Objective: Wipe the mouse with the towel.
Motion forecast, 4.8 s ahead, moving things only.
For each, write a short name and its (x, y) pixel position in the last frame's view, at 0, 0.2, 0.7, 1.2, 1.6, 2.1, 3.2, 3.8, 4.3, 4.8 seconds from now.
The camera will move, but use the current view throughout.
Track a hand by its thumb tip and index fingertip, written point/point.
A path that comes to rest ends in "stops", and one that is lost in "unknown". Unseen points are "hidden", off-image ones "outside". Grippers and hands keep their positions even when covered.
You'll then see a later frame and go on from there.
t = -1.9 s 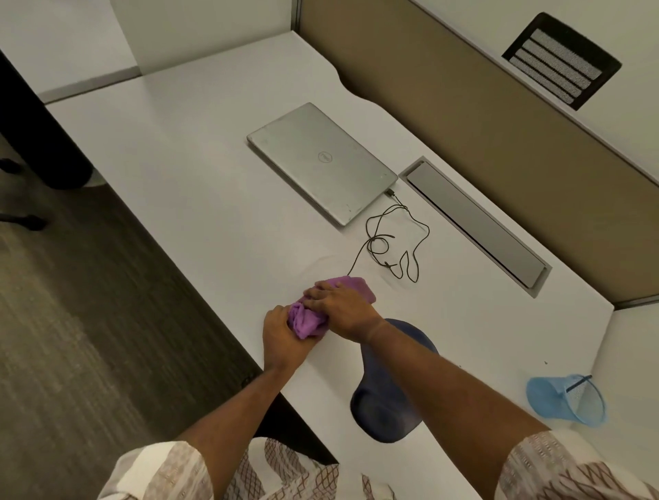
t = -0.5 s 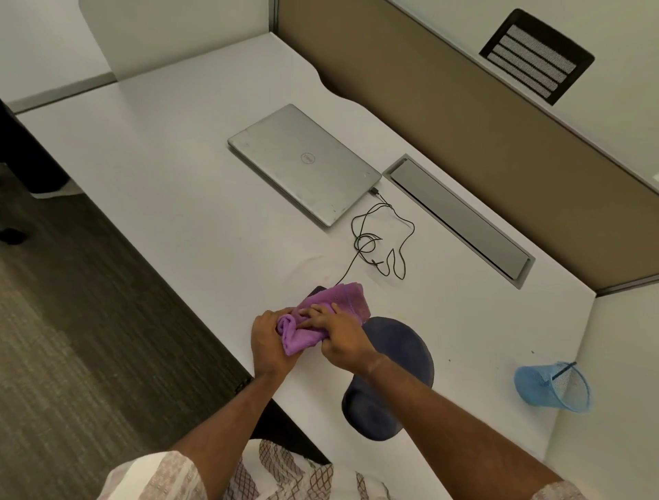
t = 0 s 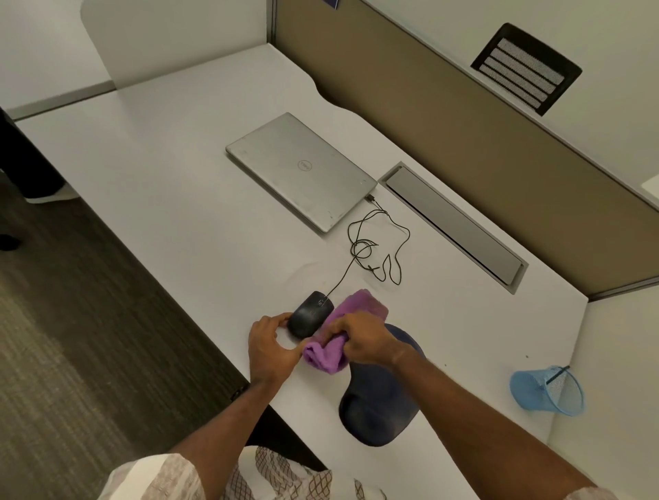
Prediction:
purple towel: (340, 330) (344, 294) (314, 316) (299, 346) (337, 317) (326, 321) (323, 345) (312, 318) (295, 349) (300, 302)
black wired mouse: (310, 314) (310, 314) (309, 320) (312, 312) (310, 313) (309, 313) (319, 309) (298, 331) (314, 315) (304, 326)
left hand: (314, 344)/(291, 318) (313, 341)/(292, 319) (310, 341)/(289, 330) (302, 343)/(287, 332) (310, 351)/(291, 312) (311, 322)/(302, 308) (289, 316)/(295, 301) (307, 341)/(293, 308) (283, 327)/(292, 324) (306, 343)/(271, 303)
right hand: (344, 347)/(320, 340) (360, 309)/(344, 287) (313, 328)/(307, 308) (308, 362)/(291, 336) (353, 310)/(344, 299) (342, 316)/(335, 302) (337, 346)/(332, 324) (312, 336)/(310, 307) (306, 353)/(294, 341) (311, 311)/(303, 302)

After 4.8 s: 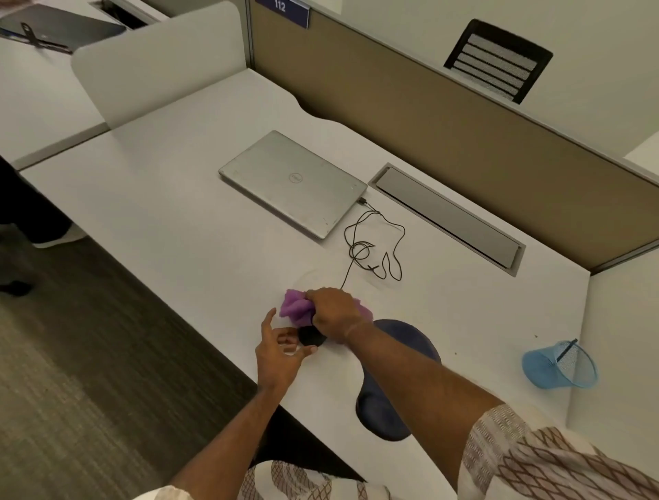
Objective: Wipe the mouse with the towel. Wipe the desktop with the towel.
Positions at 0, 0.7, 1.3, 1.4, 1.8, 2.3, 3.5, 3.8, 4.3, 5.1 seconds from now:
purple towel: (305, 307) (296, 315) (346, 334) (345, 337) (399, 288) (353, 295) (331, 412) (368, 443) outside (458, 364)
black wired mouse: (312, 331) (314, 328) (321, 318) (323, 317) (323, 316) (308, 283) (303, 307) stops
left hand: (316, 346)/(278, 311) (309, 343)/(283, 317) (323, 343)/(316, 317) (327, 343)/(318, 316) (334, 336)/(312, 297) (322, 300)/(293, 264) (322, 336)/(312, 298) (354, 370)/(362, 350) (369, 373)/(374, 345) (376, 376)/(375, 332)
right hand: (317, 314)/(308, 307) (324, 319)/(309, 302) (348, 337)/(338, 329) (355, 341)/(344, 325) (408, 297)/(403, 281) (337, 301)/(336, 289) (312, 452)/(302, 426) (338, 477)/(331, 448) outside (466, 381)/(466, 359)

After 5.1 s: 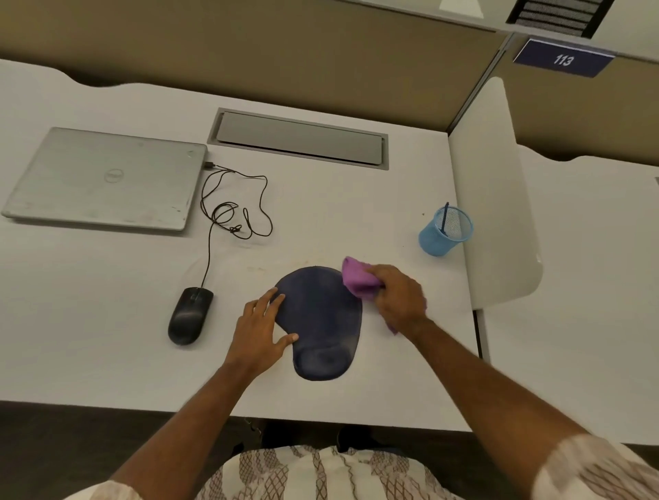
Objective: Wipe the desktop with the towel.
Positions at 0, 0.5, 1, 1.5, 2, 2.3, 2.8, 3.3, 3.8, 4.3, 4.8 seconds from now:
purple towel: (361, 280) (381, 333) (448, 410) (462, 441) (350, 258) (380, 290) (452, 410) (388, 328) (365, 354) (356, 272) (279, 275)
left hand: (297, 334)/(280, 294) (301, 339)/(280, 294) (301, 339)/(279, 294) (301, 338)/(280, 293) (301, 339)/(280, 293) (302, 339)/(279, 294) (302, 338)/(279, 293) (301, 338)/(279, 293) (302, 338)/(279, 293) (287, 331)/(278, 293) (277, 333)/(279, 306)
right hand: (373, 291)/(366, 272) (368, 346)/(358, 333) (435, 443)/(419, 432) (474, 439)/(460, 422) (346, 268)/(337, 258) (369, 300)/(360, 286) (440, 440)/(424, 427) (415, 333)/(387, 320) (356, 364)/(347, 358) (366, 276)/(352, 260) (274, 288)/(259, 283)

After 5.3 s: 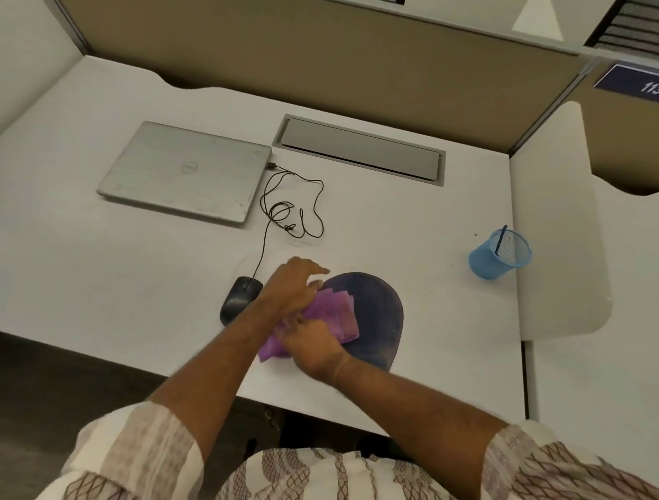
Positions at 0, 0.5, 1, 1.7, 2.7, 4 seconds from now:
purple towel: (314, 320) (319, 334) (320, 386) outside (411, 372) (373, 289)
left hand: (320, 281)/(328, 271) (316, 295)/(325, 283) (322, 317)/(329, 283) (323, 318)/(329, 284) (337, 341)/(330, 286) (337, 341)/(330, 284)
right hand: (288, 345)/(279, 330) (332, 338)/(317, 320) (305, 415)/(288, 402) outside (396, 382)/(387, 381) (357, 300)/(349, 290)

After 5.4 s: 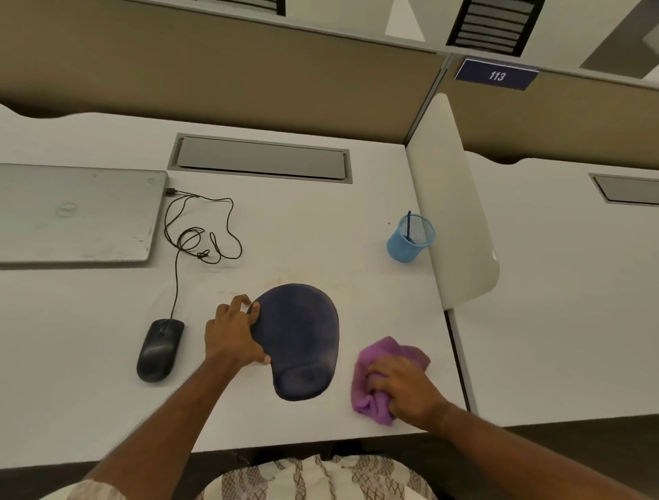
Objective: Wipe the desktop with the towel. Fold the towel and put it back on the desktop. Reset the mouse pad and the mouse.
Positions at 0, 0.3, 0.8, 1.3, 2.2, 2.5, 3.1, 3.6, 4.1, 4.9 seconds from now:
purple towel: (385, 375) (459, 446) (467, 374) (482, 345) (468, 378) (437, 403) (421, 370) (417, 368) (401, 350) (401, 350)
left hand: (276, 358)/(258, 303) (276, 355)/(258, 301) (409, 360)/(402, 306) (468, 313)/(469, 308) (435, 355)/(436, 349) (404, 360)/(406, 356) (397, 358)/(391, 323) (401, 381)/(390, 338) (263, 323)/(255, 312) (256, 321)/(243, 317)
right hand: (374, 394)/(367, 393) (450, 462)/(438, 457) (470, 379)/(472, 356) (469, 339)/(482, 311) (503, 369)/(503, 350) (463, 369)/(460, 356) (426, 347)/(432, 317) (403, 368)/(418, 335) (337, 316)/(346, 304) (316, 307)/(332, 296)

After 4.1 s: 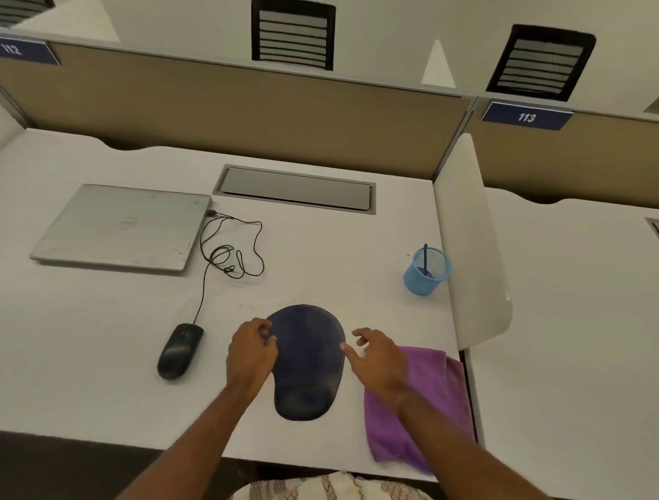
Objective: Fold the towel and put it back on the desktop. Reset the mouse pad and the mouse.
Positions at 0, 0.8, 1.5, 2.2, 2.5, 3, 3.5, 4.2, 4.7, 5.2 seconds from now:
black wired mouse: (180, 350) (180, 350) (180, 350) (180, 350) (180, 350) (180, 350) (180, 350) (180, 350) (182, 349) (193, 341)
dark blue mouse pad: (306, 360) (302, 360) (301, 330) (310, 282) stops
left hand: (271, 338)/(266, 327) (266, 336)/(256, 331) (268, 305)/(264, 299) (274, 261)/(273, 250) (273, 265)/(272, 252) (163, 336)/(164, 319) (145, 383)/(130, 360) stops
right hand: (340, 340)/(353, 330) (324, 329)/(343, 322) (330, 307)/(338, 297) (340, 263)/(348, 254) (340, 267)/(350, 259) (310, 296)/(317, 287) (221, 332)/(234, 324) (208, 349)/(221, 326) (132, 350)/(186, 314) (156, 352)/(189, 315)

